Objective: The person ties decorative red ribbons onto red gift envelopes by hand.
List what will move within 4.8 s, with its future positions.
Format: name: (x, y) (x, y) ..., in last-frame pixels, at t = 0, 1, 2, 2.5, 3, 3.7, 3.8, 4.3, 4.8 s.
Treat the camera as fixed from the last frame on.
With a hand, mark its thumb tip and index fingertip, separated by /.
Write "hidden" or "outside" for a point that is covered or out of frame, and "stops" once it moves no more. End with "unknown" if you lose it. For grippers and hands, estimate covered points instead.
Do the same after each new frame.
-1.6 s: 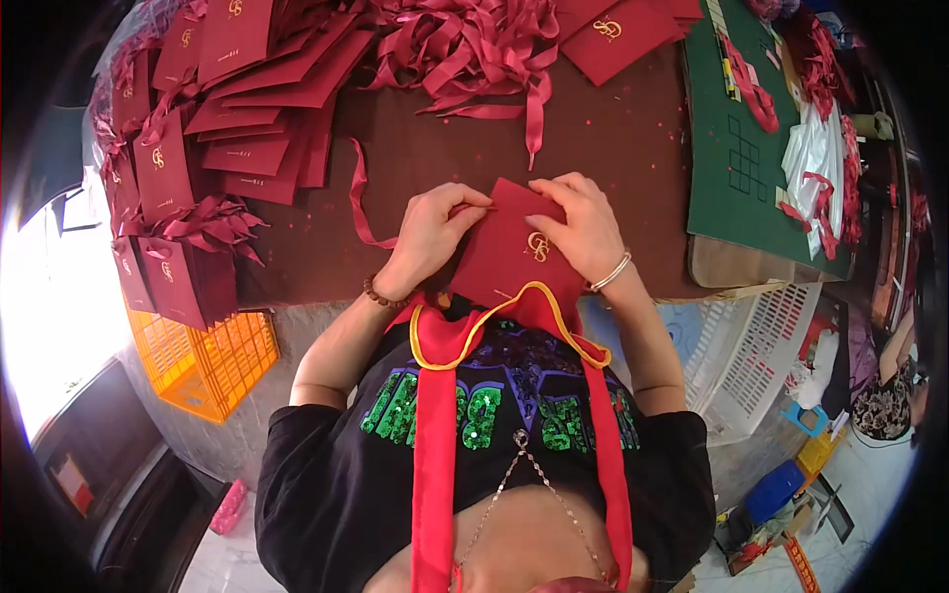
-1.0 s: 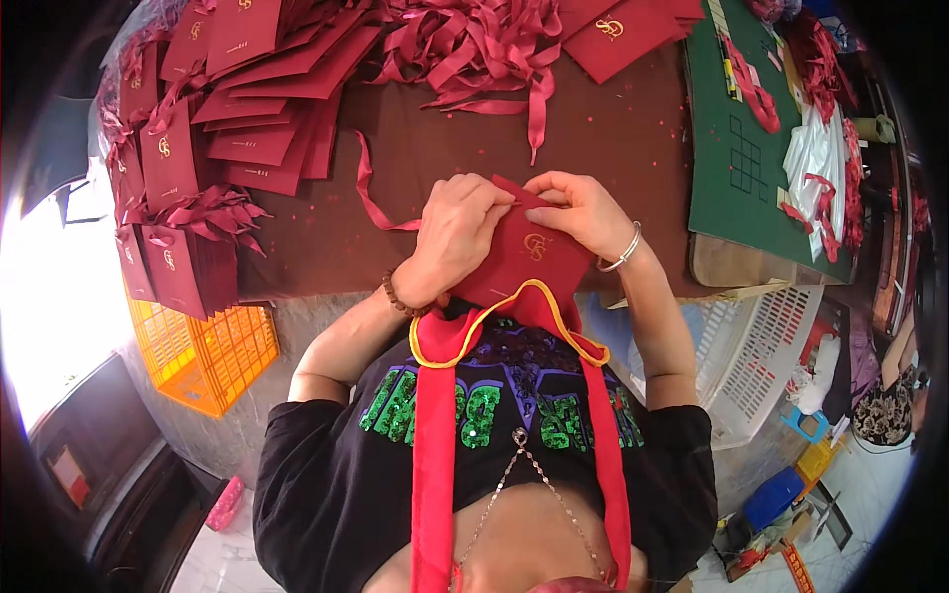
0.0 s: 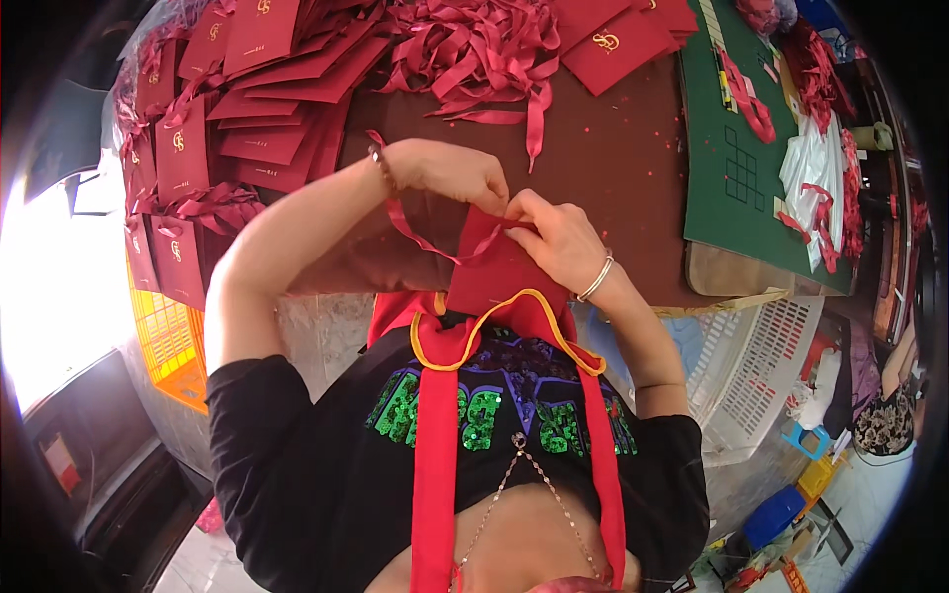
red gift envelope with gold logo: (507, 264) (517, 263) (515, 262) (500, 259) (506, 264) (505, 263) (505, 262) (490, 240) (487, 239)
red satin ribbon: (423, 245) (474, 218) (455, 197) (440, 209) (438, 212) (438, 210) (439, 205) (442, 199) (452, 201)
left hand: (498, 217)/(484, 224) (477, 144)/(464, 136) (386, 118)/(396, 92) (510, 235)/(515, 225) (518, 243)/(523, 226) (524, 235)/(518, 232) (526, 234)/(521, 231) (520, 244)/(521, 239) (530, 248)/(537, 243)
right hand: (510, 232)/(516, 216) (555, 248)/(566, 225) (568, 256)/(573, 241) (540, 238)/(541, 224) (541, 240)/(546, 226) (539, 246)/(544, 228) (539, 245)/(547, 223) (542, 244)/(558, 224) (553, 243)/(558, 226)

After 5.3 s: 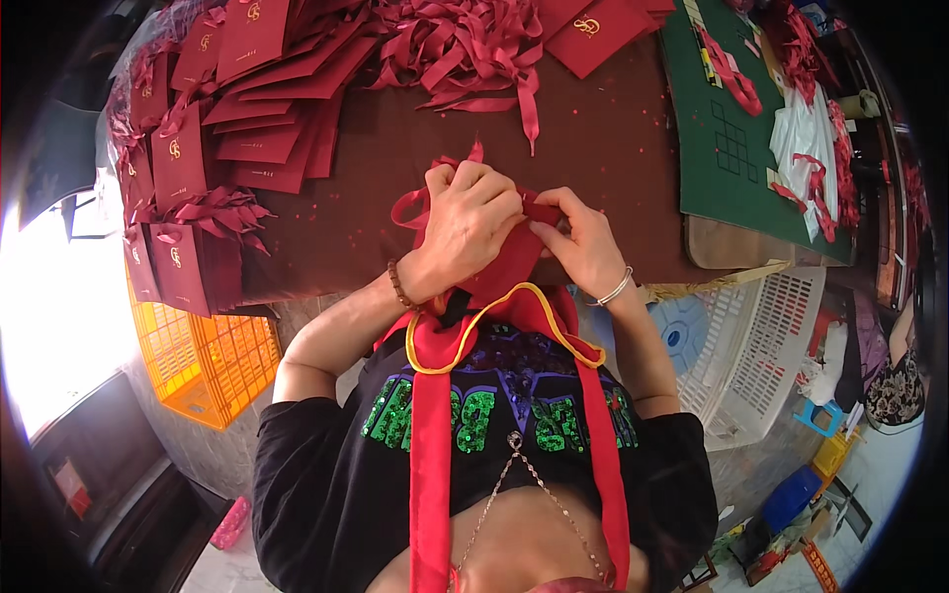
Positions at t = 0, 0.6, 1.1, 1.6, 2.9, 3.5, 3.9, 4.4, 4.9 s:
red gift envelope with gold logo: (492, 240) (472, 255) (466, 247) (457, 248) (545, 245) (539, 256) stops
red satin ribbon: (406, 208) (441, 236) (462, 280) (481, 122) (569, 152) (554, 163) stops
red satin ribbon: hidden hidden hidden hidden (448, 126) (384, 191) (413, 209) stops
left hand: (519, 215)/(513, 209) (509, 206)/(524, 168) (483, 112)/(468, 118) (496, 78)/(486, 97) (446, 135)/(448, 131) (493, 199)/(503, 188) (528, 215)/(532, 205) (527, 208)/(526, 202) (529, 215)/(530, 211)
right hand: (536, 228)/(536, 208) (523, 232)/(521, 213) (516, 235)/(520, 215) (511, 246)/(510, 223) (582, 216)/(595, 200) (556, 225)/(560, 206) (554, 221)/(555, 202) stops

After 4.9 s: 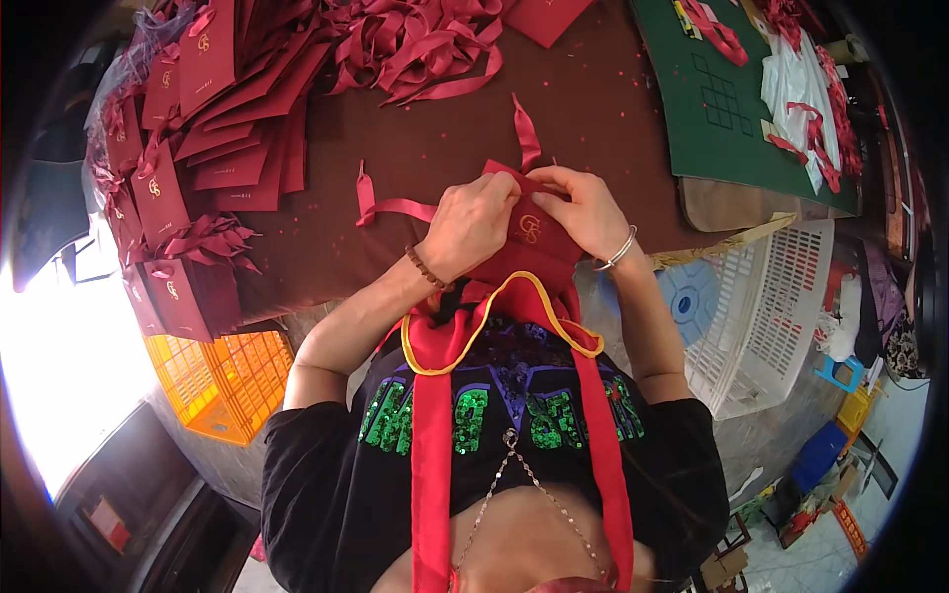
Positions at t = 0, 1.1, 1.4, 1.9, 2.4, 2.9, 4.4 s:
red gift envelope with gold logo: (522, 234) (522, 235) (519, 237) (505, 245) (494, 248) (496, 247) (474, 232)
red satin ribbon: (526, 136) (528, 137) (521, 140) (507, 153) (503, 162) (531, 151) (476, 141)
red satin ribbon: (391, 206) (392, 203) (395, 203) (371, 184) (458, 215) (478, 215) (370, 253)
left hand: (510, 197)/(510, 192) (503, 191)/(505, 186) (498, 204)/(508, 193) (486, 189)/(480, 185) (488, 210)/(480, 214) (486, 172)/(490, 157) (363, 311)/(385, 220)
right hand: (537, 196)/(532, 176) (536, 200)/(531, 177) (533, 202)/(527, 178) (518, 215)/(517, 196) (503, 228)/(505, 212) (517, 217)/(520, 197) (519, 204)/(520, 186)

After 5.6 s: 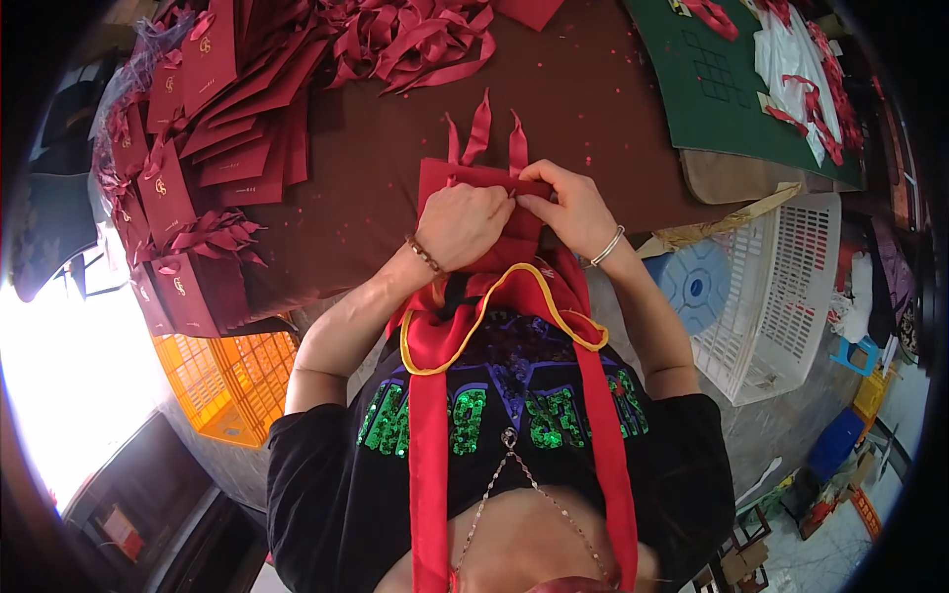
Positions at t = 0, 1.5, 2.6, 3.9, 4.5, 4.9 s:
red gift envelope with gold logo: (482, 222) (481, 228) (471, 227) (461, 222) (457, 227) (450, 232)
red satin ribbon: (480, 130) (474, 137) (454, 118) (450, 134) (436, 126) (439, 139)
red satin ribbon: (454, 160) (448, 150) (480, 213) (467, 250) (471, 245) (457, 247)
left hand: (508, 202)/(489, 211) (509, 213)/(500, 198) (508, 175)/(498, 179) (421, 197)/(420, 190) (467, 155)/(481, 142) (495, 165)/(509, 146)
right hand: (524, 200)/(524, 176) (526, 216)/(530, 197) (522, 205)/(523, 192) (516, 200)/(515, 189) (504, 206)/(505, 193) (497, 209)/(493, 194)

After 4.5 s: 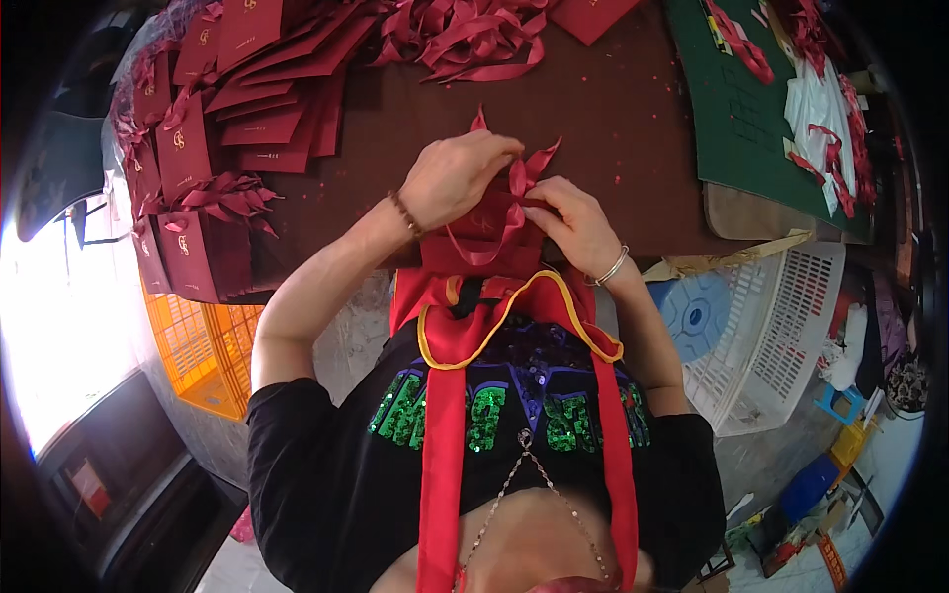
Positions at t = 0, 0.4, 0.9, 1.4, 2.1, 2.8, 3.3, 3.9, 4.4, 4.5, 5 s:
red gift envelope with gold logo: (483, 225) (474, 229) (467, 226) (484, 198) (501, 200) (257, 16) (255, 23) stops
red satin ribbon: (480, 122) (481, 135) (482, 151) (508, 114) (508, 123) outside outside hidden hidden hidden hidden
red satin ribbon: (497, 245) (480, 245) (490, 115) (507, 153) (520, 154) outside stops
left hand: (501, 155)/(517, 145) (525, 170)/(541, 154) (486, 74)/(495, 64) (460, 158)/(459, 134) (474, 243)/(480, 178) (301, 17)/outside (606, 44)/outside outside outside outside outside
right hand: (530, 211)/(531, 199) (521, 213)/(519, 198) (507, 221)/(506, 181) (531, 186)/(542, 158) (553, 162)/(570, 154) (541, 177)/(541, 169) (554, 152)/(553, 136) outside outside outside outside

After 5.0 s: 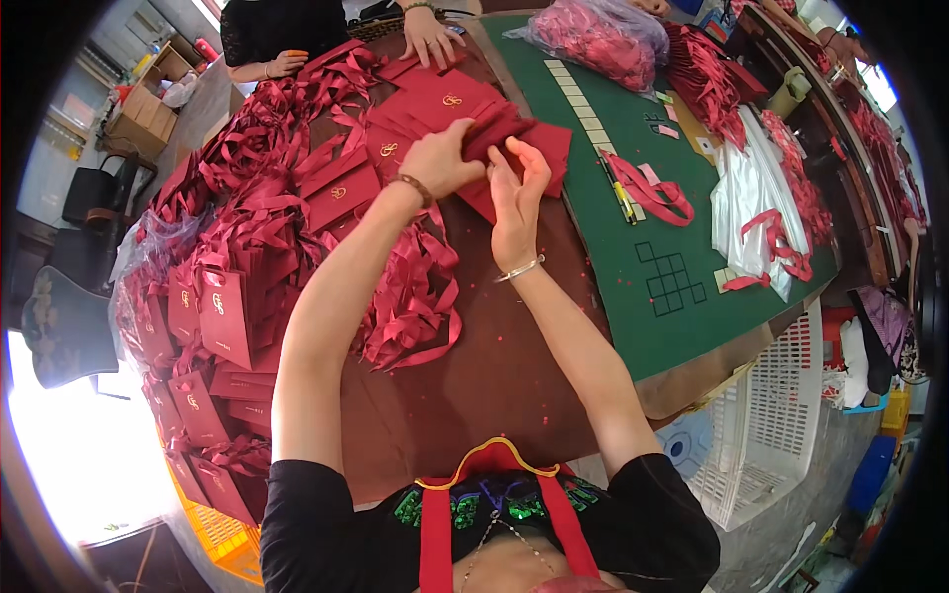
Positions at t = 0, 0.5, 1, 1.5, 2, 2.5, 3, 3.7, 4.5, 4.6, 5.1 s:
stack of red gift envelopes: (486, 136) (455, 101) (534, 334) (509, 378) (505, 382) (496, 384) stops
red gift envelope with gold logo: hidden hidden (547, 329) (519, 380) (519, 381) (504, 398) (485, 428) (430, 463) (441, 469) stops
red satin ribbon: hidden hidden hidden hidden (423, 347) (351, 369) (333, 423) (373, 436) (371, 426) stops
left hand: (480, 166)/(467, 118) (432, 120)/(415, 93) (511, 311)/(531, 272) (488, 356)/(497, 310) (407, 357)/(405, 348) (315, 394)/(312, 381) (310, 412)/(307, 387) (372, 451)/(373, 427) (406, 457)/(401, 453) stops
right hand: (502, 171)/(520, 142) (499, 224)/(517, 194) (658, 356)/(620, 311) (562, 416)/(579, 380) (502, 383)/(505, 320) (491, 393)/(507, 339) (488, 395)/(497, 384) (423, 427)/(422, 419) (430, 430)/(427, 419) (428, 436)/(424, 423) (428, 443)/(422, 425)

